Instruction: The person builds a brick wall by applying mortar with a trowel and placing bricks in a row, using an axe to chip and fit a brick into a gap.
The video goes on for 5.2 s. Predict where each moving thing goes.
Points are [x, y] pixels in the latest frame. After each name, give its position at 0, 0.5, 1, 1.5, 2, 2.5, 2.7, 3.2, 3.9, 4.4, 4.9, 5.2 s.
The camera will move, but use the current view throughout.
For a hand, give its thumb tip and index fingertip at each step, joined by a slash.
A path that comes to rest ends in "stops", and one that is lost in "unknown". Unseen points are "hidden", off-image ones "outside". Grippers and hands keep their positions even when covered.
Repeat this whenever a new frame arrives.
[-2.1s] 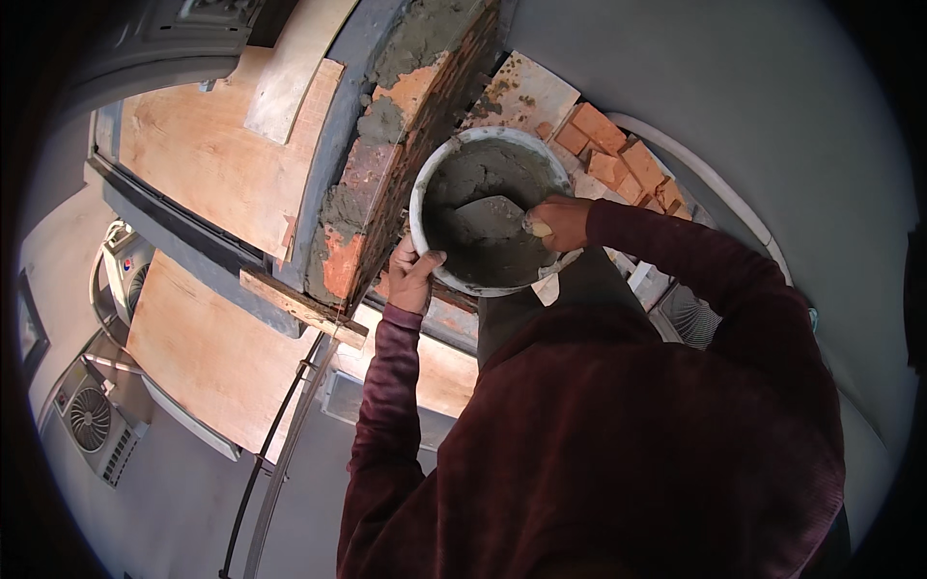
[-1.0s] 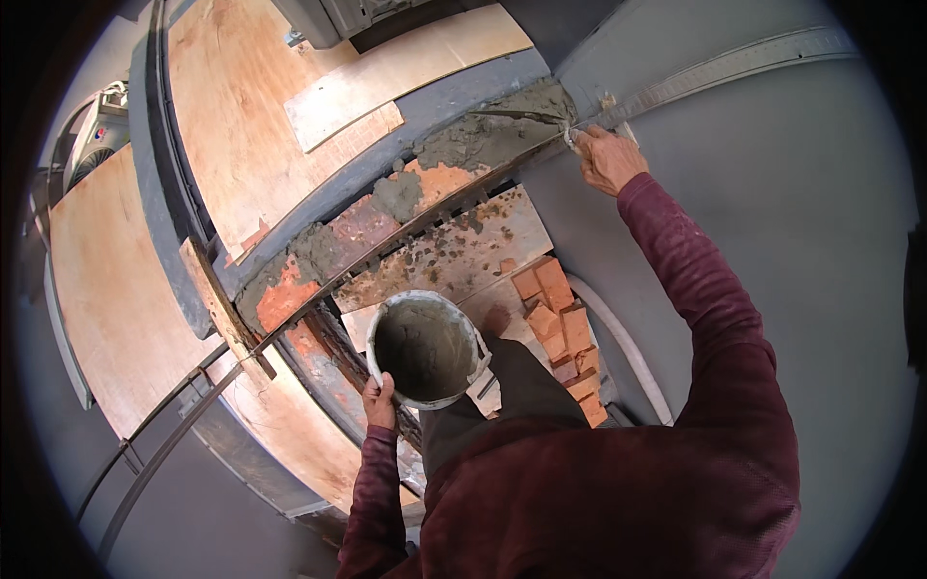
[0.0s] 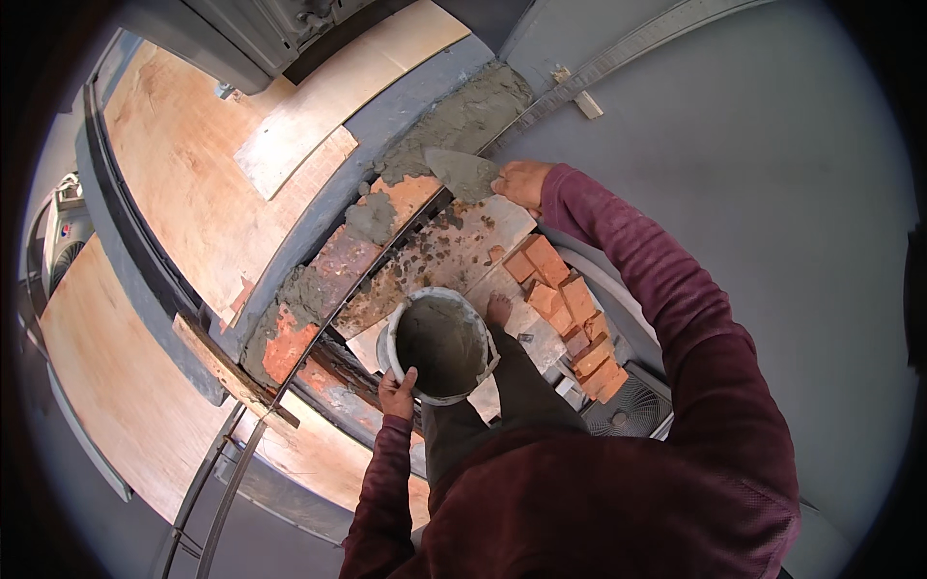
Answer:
white mortar bucket: [439, 346] [441, 339] [462, 308] [453, 270] [462, 270] stops
wooden-handled trowel: [472, 177] [505, 164] [500, 312] [462, 288] stops
small axe: hidden hidden [517, 351] [517, 351] [501, 357] [503, 374] [502, 376] [493, 356] [567, 375] [605, 353] [568, 316] [550, 365]
notched brick piece: [545, 301] [545, 301] [545, 301] [545, 301] [545, 301] [545, 301] [545, 301] [545, 301] [535, 364] [565, 368] [490, 131] [489, 86]
left hand: [413, 368]/[413, 370] [416, 359]/[415, 356] [425, 316]/[427, 308] [425, 283]/[428, 276] [505, 267]/[525, 247] [530, 266]/[551, 256] [533, 272]/[554, 259] [528, 300]/[551, 283] [530, 348]/[528, 354] [565, 398]/[564, 337] [510, 174]/[474, 105] [501, 115]/[481, 61]
right hand: [513, 211]/[508, 198] [535, 167]/[552, 188] [502, 358]/[509, 344] [482, 321]/[478, 320] [495, 372]/[505, 365] [495, 386]/[493, 389] [493, 388]/[492, 391] [483, 369]/[480, 371] [544, 391]/[547, 388] [575, 371]/[578, 366] [555, 341]/[545, 345] [535, 386]/[530, 393]

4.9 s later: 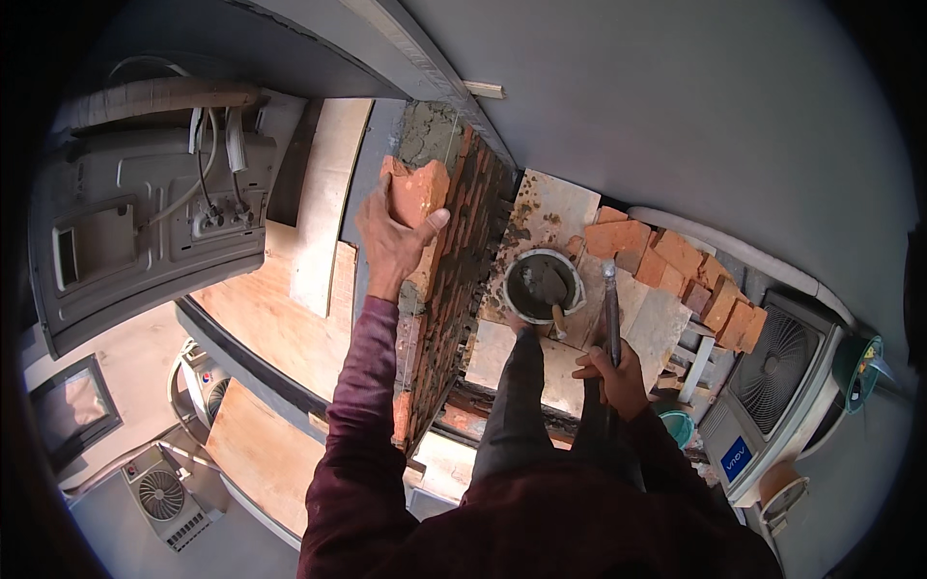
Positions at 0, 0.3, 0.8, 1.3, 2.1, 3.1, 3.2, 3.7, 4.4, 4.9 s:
small axe: [611, 311] [630, 360] [613, 345] [597, 346] [565, 284] [393, 77] [395, 72] [393, 47] [413, 55] [390, 121]
notched brick piece: [417, 191] [420, 132] [413, 130] [443, 121] stops
left hand: [452, 219]/[391, 180] [445, 150]/[396, 119] [445, 154]/[402, 118] [477, 142]/[430, 111] [459, 152]/[425, 116] [449, 144]/[429, 120] [449, 143]/[428, 120] [434, 148]/[427, 138] [432, 146]/[420, 120] [440, 145]/[423, 119]
right hand: [598, 347]/[598, 350] [613, 391]/[614, 396] [600, 380]/[603, 387] [586, 381]/[588, 388] [562, 344]/[573, 335] [373, 107]/[385, 104] [376, 106]/[385, 102] [368, 91]/[377, 85] [373, 97]/[387, 87] [377, 98]/[398, 93]

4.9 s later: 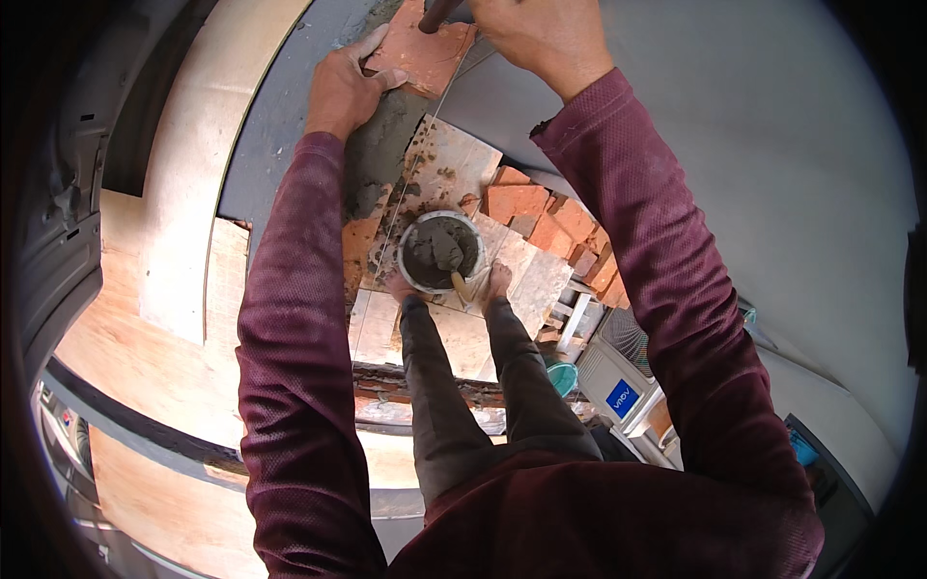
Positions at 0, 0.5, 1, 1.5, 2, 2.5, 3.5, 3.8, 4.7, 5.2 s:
white mortar bucket: [439, 252] [439, 252] [439, 252] [439, 252] [439, 252] [439, 252] [455, 249] [476, 242] [640, 536] [588, 573]
wooden-handled trowel: [450, 262] [450, 262] [450, 262] [450, 262] [450, 262] [450, 262] [450, 262] [462, 256] [594, 418] [568, 445]
small axe: [440, 12] outside outside outside [621, 196] [604, 273] [500, 280] [517, 293] stops
left hand: [398, 73]/[382, 30] [401, 75]/[382, 30] [401, 75]/[385, 32] [396, 70]/[381, 26] [403, 69]/[384, 28] [486, 316]/[477, 289] [407, 271]/[408, 274] [433, 263]/[432, 264] [526, 491]/[499, 492] [521, 523]/[491, 519]
right hand: outside outside outside outside outside [592, 268]/[591, 264] [512, 292]/[512, 285] [486, 281]/[491, 274] [616, 418]/[598, 400] [591, 443]/[578, 424]

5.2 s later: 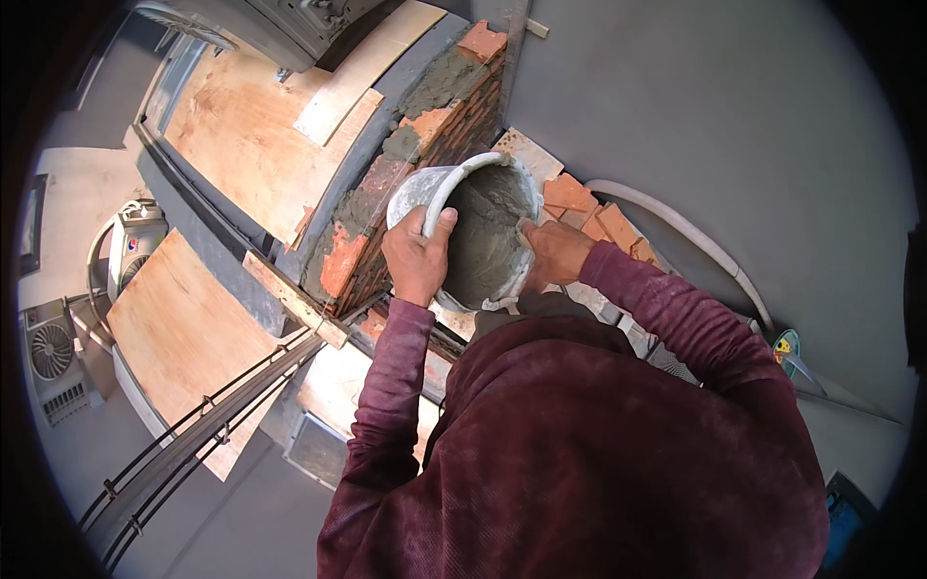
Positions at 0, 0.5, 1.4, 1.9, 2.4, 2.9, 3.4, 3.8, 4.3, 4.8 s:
white mortar bucket: [471, 232] [440, 265] [638, 305] [625, 357] [620, 366] [635, 355] [690, 324] [691, 285] [632, 236] [543, 211]
wooden-handled trowel: [517, 232] [498, 290] [587, 311] [575, 426] [559, 400] [608, 364] [626, 321] [647, 291] [598, 242] [571, 223]
left hand: [442, 208]/[425, 233] [389, 248]/[392, 270] [605, 246]/[584, 247] [614, 321]/[604, 313] [614, 342]/[606, 334] [621, 323]/[618, 320] [645, 289]/[649, 285] [641, 245]/[643, 241] [562, 199]/[565, 194] [491, 202]/[493, 194]
right hand: [548, 263]/[536, 237] [540, 317]/[517, 287] [570, 376]/[585, 357] [559, 420]/[557, 422] [547, 411]/[548, 409] [598, 377]/[604, 372] [627, 348]/[622, 341] [645, 330]/[643, 320] [632, 294]/[628, 270] [605, 266]/[597, 250]

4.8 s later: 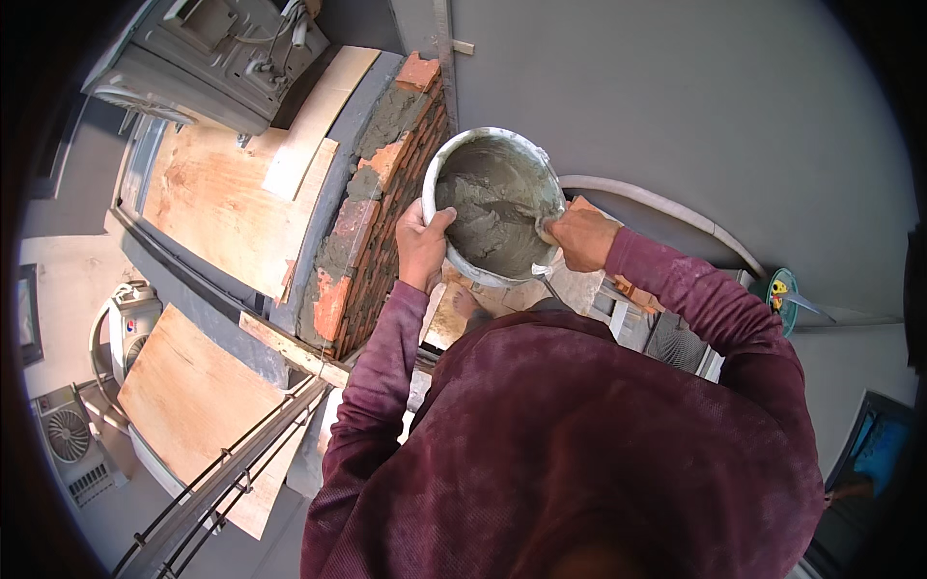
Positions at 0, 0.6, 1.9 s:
white mortar bucket: [492, 206] [483, 211] [443, 255]
wooden-handled trowel: [529, 214] [518, 191] [478, 258]
left hand: [451, 213]/[452, 205] [444, 233]/[444, 226] [416, 285]/[419, 292]
right hand: [572, 247]/[561, 235] [561, 199]/[529, 181] [535, 253]/[505, 243]

